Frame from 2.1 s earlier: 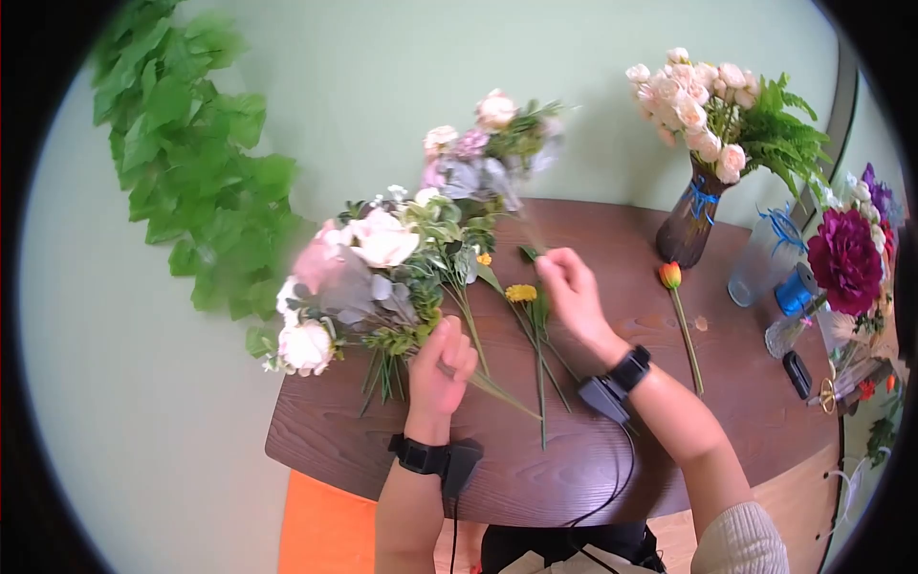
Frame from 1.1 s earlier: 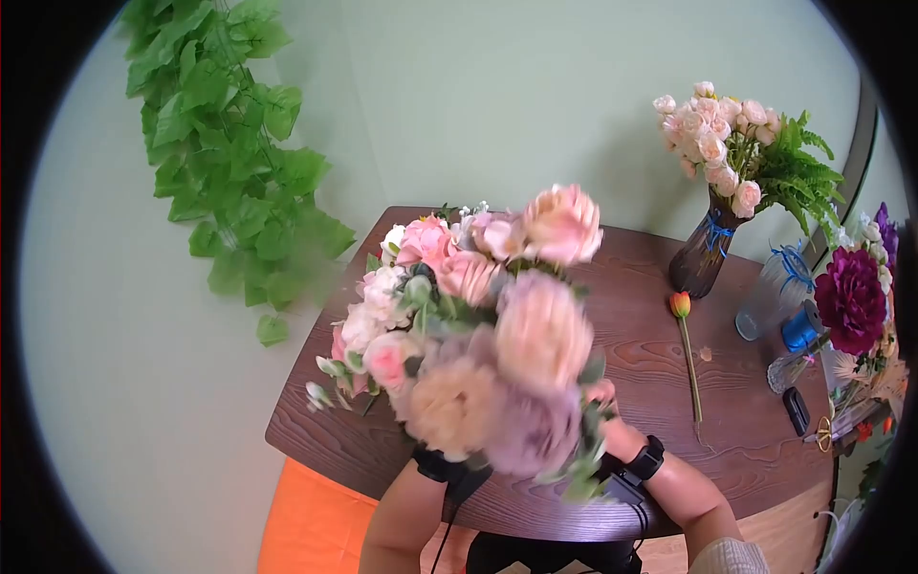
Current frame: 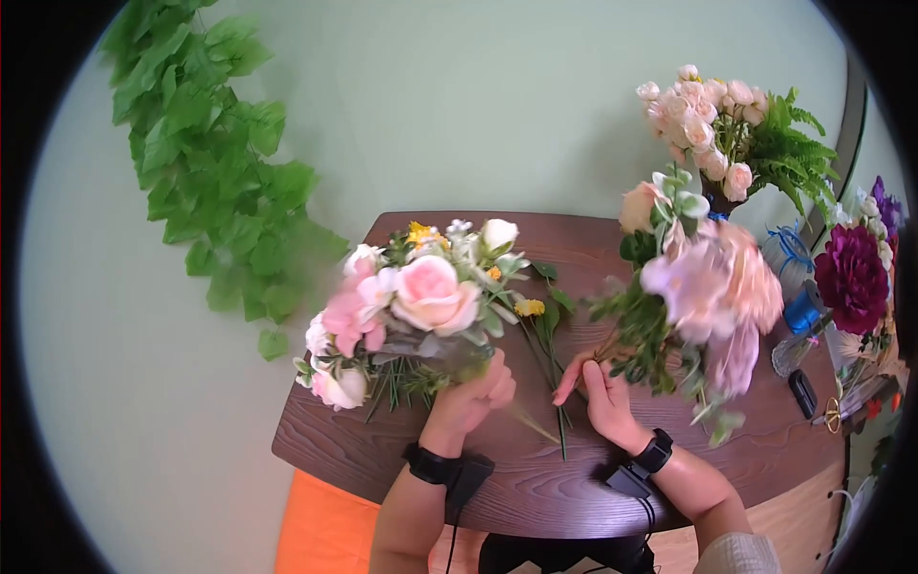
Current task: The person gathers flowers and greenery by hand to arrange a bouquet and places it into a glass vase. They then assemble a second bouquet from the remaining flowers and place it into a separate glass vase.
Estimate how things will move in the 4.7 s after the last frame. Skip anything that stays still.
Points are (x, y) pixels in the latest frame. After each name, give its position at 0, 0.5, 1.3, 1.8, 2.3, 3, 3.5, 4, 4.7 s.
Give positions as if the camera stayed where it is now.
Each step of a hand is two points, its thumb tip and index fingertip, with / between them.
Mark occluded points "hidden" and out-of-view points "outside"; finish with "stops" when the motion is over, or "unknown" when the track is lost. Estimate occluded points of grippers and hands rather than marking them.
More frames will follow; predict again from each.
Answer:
mixed pink and white bouquet: (409, 316) (368, 367) (420, 408) (430, 396) (445, 402) (277, 332) (275, 332) (284, 327) (406, 303)
peach and lilac flower bunch: (696, 294) (662, 318) (614, 348) (597, 326) (562, 315) (266, 268) (273, 264) (293, 259) (445, 216)
white bud flower bunch: (460, 265) (460, 265) (460, 265) (460, 265) (460, 265) (460, 265) (460, 265) (435, 277) (628, 294)
left hand: (495, 371)/(486, 377) (427, 404)/(427, 395) (447, 378)/(441, 378) (461, 368)/(453, 371) (471, 363)/(464, 369) (327, 332)/(339, 332) (327, 332)/(339, 340) (346, 327)/(355, 329) (509, 362)/(497, 333)

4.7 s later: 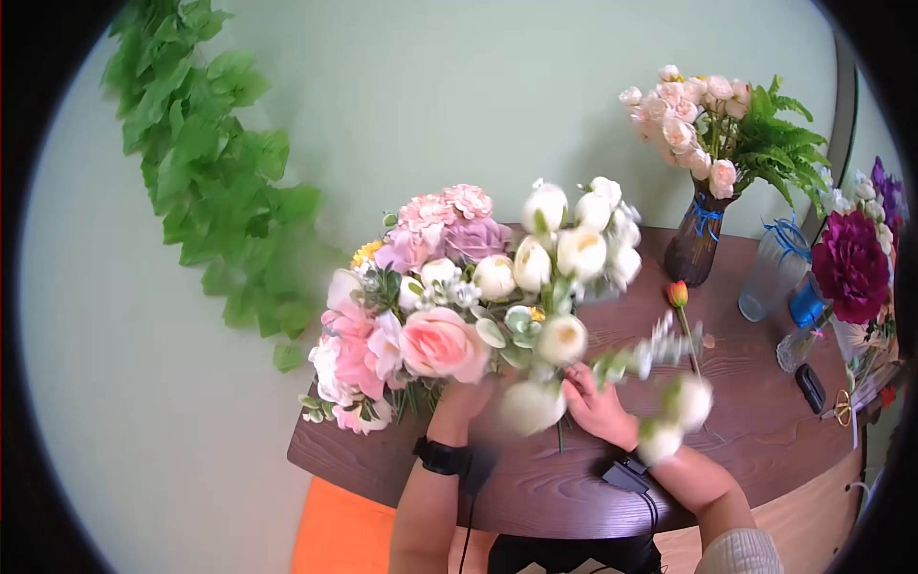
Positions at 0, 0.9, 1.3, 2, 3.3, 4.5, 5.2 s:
mixed pink and white bouquet: (409, 316) (429, 362) (455, 362) (459, 321) (385, 308) (307, 322) (371, 305)
peach and lilac flower bunch: (442, 232) (445, 315) (477, 307) (452, 254) hidden hidden hidden
white bud flower bunch: (588, 301) (575, 326) (569, 339) (536, 307) (394, 267) (292, 312) (367, 280)
yellow sunflower stem: (427, 250) (427, 250) (427, 250) (427, 250) (427, 250) (427, 250) (516, 247)
small orange-yellow flower stem: hidden hidden hidden hidden (499, 290) (580, 246) (580, 246)
left hand: (508, 368)/(496, 341) (464, 360)/(484, 353) (448, 367)/(458, 355) (502, 367)/(502, 356) (432, 339)/(439, 322) (339, 369)/(346, 356) (409, 347)/(421, 334)
right hand: (555, 389)/(550, 372) (547, 414)/(544, 410) (555, 420)/(553, 413) (531, 404)/(539, 394) (567, 381)/(572, 357) (406, 394)/(394, 374) (563, 380)/(570, 363)

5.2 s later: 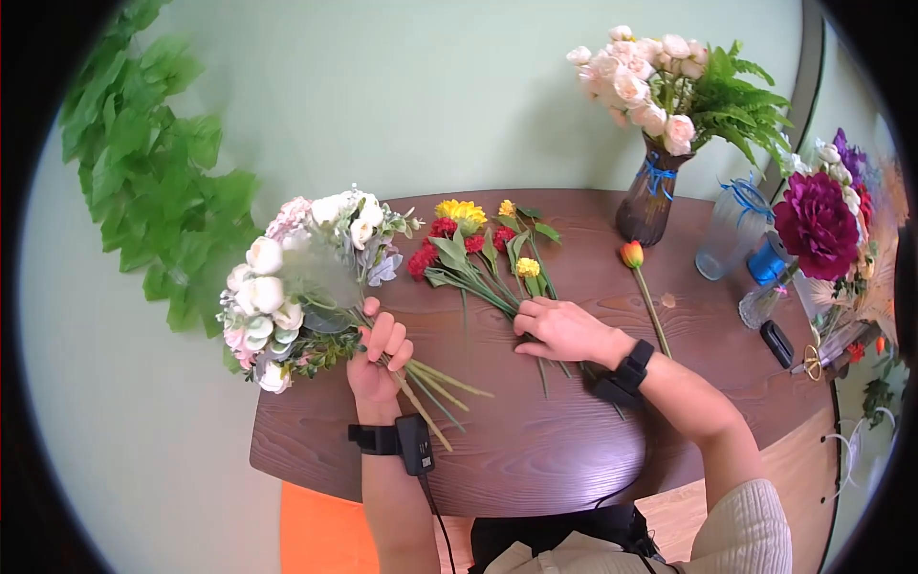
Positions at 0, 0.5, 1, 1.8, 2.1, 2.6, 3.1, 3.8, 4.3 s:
mixed pink and white bouquet: (308, 287) (382, 288) (373, 287) (375, 290) (393, 292) (401, 296) (402, 299) (370, 286) (351, 288)
red flower stem: hidden hidden hidden (407, 266) (410, 308) (403, 340) (384, 351) (341, 303) (294, 329)
red flower stem: hidden hidden hidden hidden hidden hidden hidden (501, 241) (482, 219)
yellow sunflower stem: (460, 214) (480, 209) stops
left hand: (354, 329)/(365, 313) (454, 326)/(454, 309) (446, 323)/(449, 313) (453, 323)/(456, 332) (473, 344)/(472, 348) (486, 359)/(471, 349) (475, 350)/(479, 341) (438, 320)/(446, 343) (411, 322)/(416, 323)
right hand: (522, 349)/(527, 331) (538, 323)/(549, 306) (542, 316)/(550, 310) (512, 358)/(509, 351) (501, 369)/(504, 358) (496, 375)/(507, 367) (489, 379)/(497, 365) (546, 319)/(557, 309) (543, 310)/(546, 302)

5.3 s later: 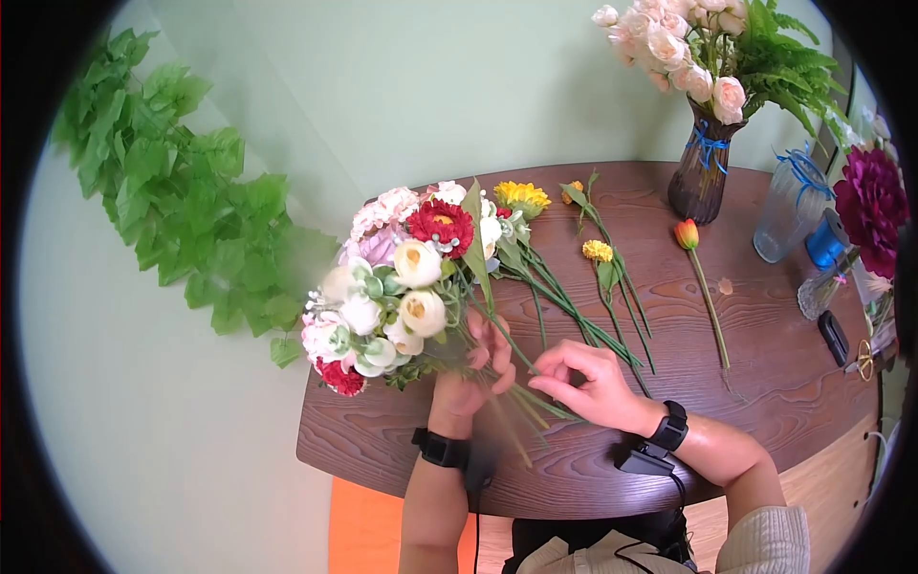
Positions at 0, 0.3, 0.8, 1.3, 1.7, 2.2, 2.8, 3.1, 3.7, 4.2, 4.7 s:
mixed pink and white bouquet: (402, 290) (410, 297) (415, 298) (392, 291) (390, 284) (387, 284) (380, 289) stops
red flower stem: (340, 376) (359, 399) (363, 389) (330, 362) (326, 363) stops
red flower stem: (440, 227) (437, 243) (462, 230) (380, 230) (378, 232) (366, 233) (355, 237) (355, 237) (360, 235) stops
red flower stem: hidden hidden hidden hidden hidden hidden (521, 217) (521, 217) (521, 217) (502, 228) (500, 141)
red flower stem: hidden hidden hidden hidden hidden hidden (559, 187) (546, 187) (531, 197) stops
yellow sunflower stem: (522, 195) (522, 195) (522, 195) (522, 195) (522, 195) (520, 191) (576, 165) (565, 164) (546, 178) stops
left hand: (479, 353)/(475, 330) (512, 357)/(496, 341) (507, 358)/(496, 342) (444, 335)/(451, 329) (443, 337)/(448, 335) (438, 335)/(445, 334) stops
right hand: (536, 385)/(542, 373) (534, 387)/(541, 379) (532, 384)/(543, 379) (575, 322)/(584, 319) (587, 329)/(602, 318) (588, 304)/(594, 301) (616, 273)/(620, 267) (617, 271)/(621, 267) (589, 309)/(596, 294) (587, 313)/(588, 306) (554, 356)/(559, 347)

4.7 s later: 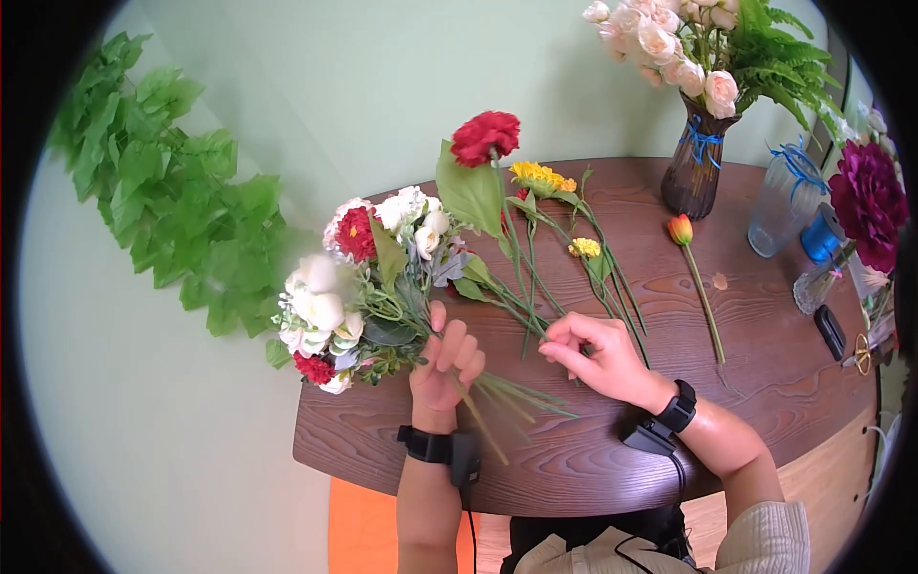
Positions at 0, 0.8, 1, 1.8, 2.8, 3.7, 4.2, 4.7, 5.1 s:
mixed pink and white bouquet: (370, 290) (383, 290) (384, 294) (394, 294) (389, 296) (360, 296) stops
red flower stem: (314, 367) hidden hidden (348, 380) (344, 362) (308, 341) (311, 352) (301, 349) hidden
red flower stem: (357, 232) (413, 201) (409, 206) (427, 194) (423, 199) (397, 203) (406, 202) (388, 206) (388, 209)
red flower stem: (485, 138) (352, 357) (354, 365) (396, 335) (392, 336) (340, 308) (344, 329) (324, 331) (314, 332)
red flower stem: (501, 220) (501, 220) (501, 220) (501, 220) (501, 220) (501, 220) (473, 221) (479, 124) (393, 221)
left hand: (427, 335)/(433, 330) (472, 336)/(470, 323) (480, 344)/(476, 319) (490, 353)/(485, 326) (475, 321)/(476, 321) (426, 319)/(428, 314) (439, 327)/(439, 325) (429, 329)/(429, 327) (429, 329)/(426, 325)
right hand: (547, 352)/(552, 344) (538, 366)/(545, 359) (536, 364)/(549, 361) (534, 368)/(551, 368) (516, 414)/(521, 374) (563, 328)/(571, 303) (567, 318)/(566, 310) (546, 350)/(550, 338) (533, 372)/(537, 362)

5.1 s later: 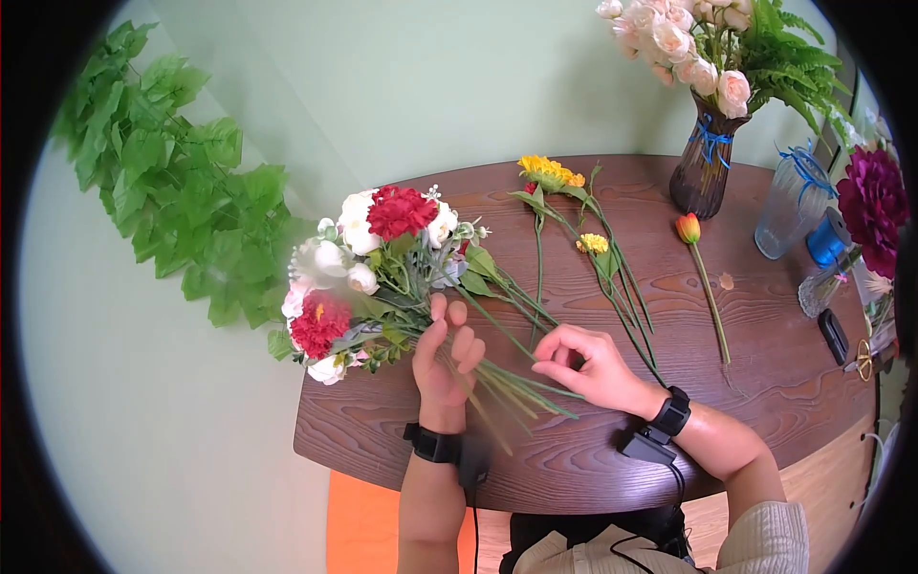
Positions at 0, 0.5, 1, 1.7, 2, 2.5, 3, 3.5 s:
red flower stem: hidden hidden hidden (306, 330) (306, 333) (313, 326) (322, 332) (343, 357)
red flower stem: (397, 198) (397, 201) (394, 198) (398, 195) (396, 195) (408, 192) (420, 191) (431, 190)
red flower stem: (320, 323) (340, 350) (328, 331) (327, 300) (335, 298) (341, 295) hidden hidden
red flower stem: (402, 211) (389, 246) (385, 247) (386, 227) (389, 228) (400, 226) (413, 222) (437, 229)
red flower stem: (463, 250) (463, 250) (463, 250) (463, 250) (493, 230) (589, 91) (364, 288) (394, 316)
red flower stem: (459, 280) (459, 280) (459, 280) (459, 280) (459, 259) (458, 221) (518, 244) (518, 244)
left hand: (436, 321)/(433, 317) (469, 332)/(459, 322) (448, 321)/(452, 320) (434, 315)/(436, 313) (434, 313)/(435, 310) (441, 313)/(442, 310) (455, 315)/(457, 311) (484, 324)/(481, 318)
right hand: (541, 367)/(544, 357) (541, 372)/(539, 364) (550, 348)/(550, 343) (573, 333)/(581, 324) (575, 307)/(580, 307) (573, 339)/(578, 328) (544, 364)/(546, 354) (544, 358)/(549, 358)

